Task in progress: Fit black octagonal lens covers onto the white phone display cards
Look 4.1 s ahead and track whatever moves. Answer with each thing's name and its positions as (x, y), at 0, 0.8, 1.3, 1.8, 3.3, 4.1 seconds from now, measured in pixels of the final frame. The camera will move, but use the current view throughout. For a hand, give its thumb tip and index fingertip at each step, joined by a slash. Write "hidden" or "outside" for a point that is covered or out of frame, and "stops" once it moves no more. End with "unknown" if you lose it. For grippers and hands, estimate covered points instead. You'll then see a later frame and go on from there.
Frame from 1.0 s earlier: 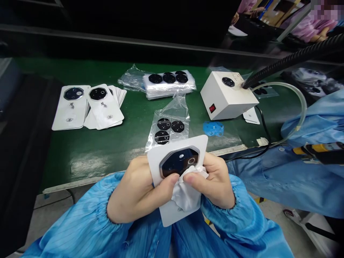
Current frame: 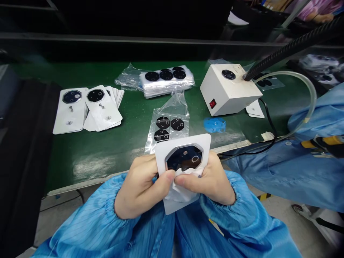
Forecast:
white phone display card with black lens cover: (183, 172) (173, 184) (176, 184) (178, 185) (155, 183) hidden
white wiping cloth: (184, 185) (180, 204) (180, 204) (180, 203) (209, 120) (242, 72)
left hand: (175, 169)/(170, 187) (157, 171)/(158, 189) (160, 175)/(162, 194) (167, 170)/(160, 193) (152, 143)/(159, 155) unknown
right hand: (174, 180)/(172, 166) (179, 193)/(173, 179) (179, 192)/(174, 181) (179, 185)/(178, 174) (214, 115)/(212, 115) unknown

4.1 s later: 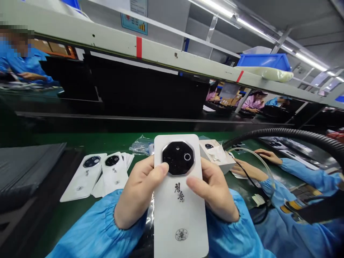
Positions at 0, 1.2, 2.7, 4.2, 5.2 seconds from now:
white phone display card with black lens cover: (179, 193) (171, 183) (164, 182) (115, 175) (115, 175)
white phone display card: (85, 176) (85, 176) (85, 176) (81, 167) (94, 168)
left hand: (171, 161)/(174, 169) (167, 161)/(163, 178) (158, 151)/(158, 183) (112, 152)/(109, 148) (107, 160)/(100, 155)
right hand: (187, 179)/(176, 170) (168, 160)/(167, 169) (177, 152)/(184, 173) (200, 154)/(177, 175) (223, 160)/(189, 151)

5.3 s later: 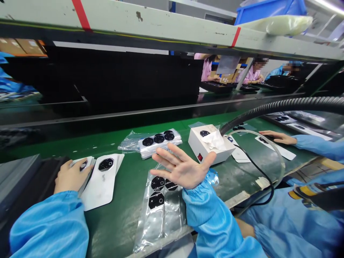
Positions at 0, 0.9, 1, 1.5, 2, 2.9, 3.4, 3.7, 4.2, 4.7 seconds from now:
white phone display card: (82, 173) (136, 187) (138, 188) (144, 200) (139, 205) (140, 207) stops
blue protective film: (82, 165) (140, 169) (143, 169) (147, 176) (146, 180) (145, 180) (141, 180) (140, 179) (145, 183) (140, 184)
left hand: (94, 163)/(86, 159) (151, 179)/(136, 152) (146, 175)/(131, 151) (150, 179)/(151, 168) (150, 188)/(153, 163) (148, 184)/(145, 161) (144, 183)/(142, 161) (144, 182)/(139, 160) (140, 175)/(149, 165) (134, 170)/(143, 159)
right hand: (215, 150)/(166, 146) (151, 165)/(151, 168) (153, 162)/(155, 169) (152, 167)/(151, 168) (152, 169)/(152, 172) (156, 167)/(153, 169) (147, 179)/(139, 172) (151, 176)/(144, 174) (152, 171)/(153, 175) (144, 190)/(143, 194)

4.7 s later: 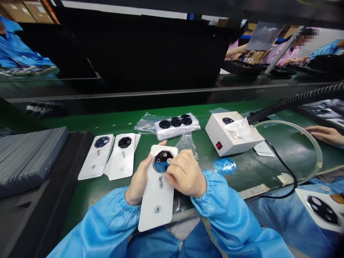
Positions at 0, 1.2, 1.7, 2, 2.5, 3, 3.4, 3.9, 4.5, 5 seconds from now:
white phone display card: (160, 186) hidden hidden hidden outside (218, 257) outside outside outside outside
blue protective film: (162, 166) hidden hidden hidden (227, 171) stops

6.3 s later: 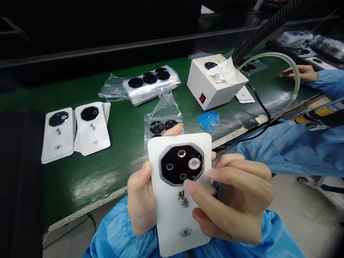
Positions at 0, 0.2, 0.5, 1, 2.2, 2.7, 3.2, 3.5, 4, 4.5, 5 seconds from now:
white phone display card: (183, 195) (182, 195) (181, 191) (157, 143) (155, 141) (166, 153) (172, 168) (170, 165) (171, 161) stops
white wiping cloth: (223, 71) (223, 71) (223, 71) (224, 70) (224, 75) (233, 162) (206, 152) (210, 151) (225, 152) (209, 144) (200, 145)
left hand: (156, 157)/(173, 125) (152, 159)/(173, 126) (155, 155)/(168, 127) (148, 103)/(159, 88) (152, 89)/(168, 79) (163, 103)/(178, 91) (173, 109)/(189, 99) (171, 106)/(191, 93) (168, 104)/(190, 93) (170, 104)/(194, 94) (173, 109)/(198, 94)
right hand: (205, 207)/(188, 188) (201, 206)/(184, 184) (197, 196)/(183, 179) (220, 79)/(222, 78) (231, 82)/(233, 86) (221, 134)/(221, 140) (199, 143)/(189, 147) (196, 151)/(197, 148) (212, 146)/(202, 144) (197, 140)/(192, 140) (191, 136)/(188, 144)

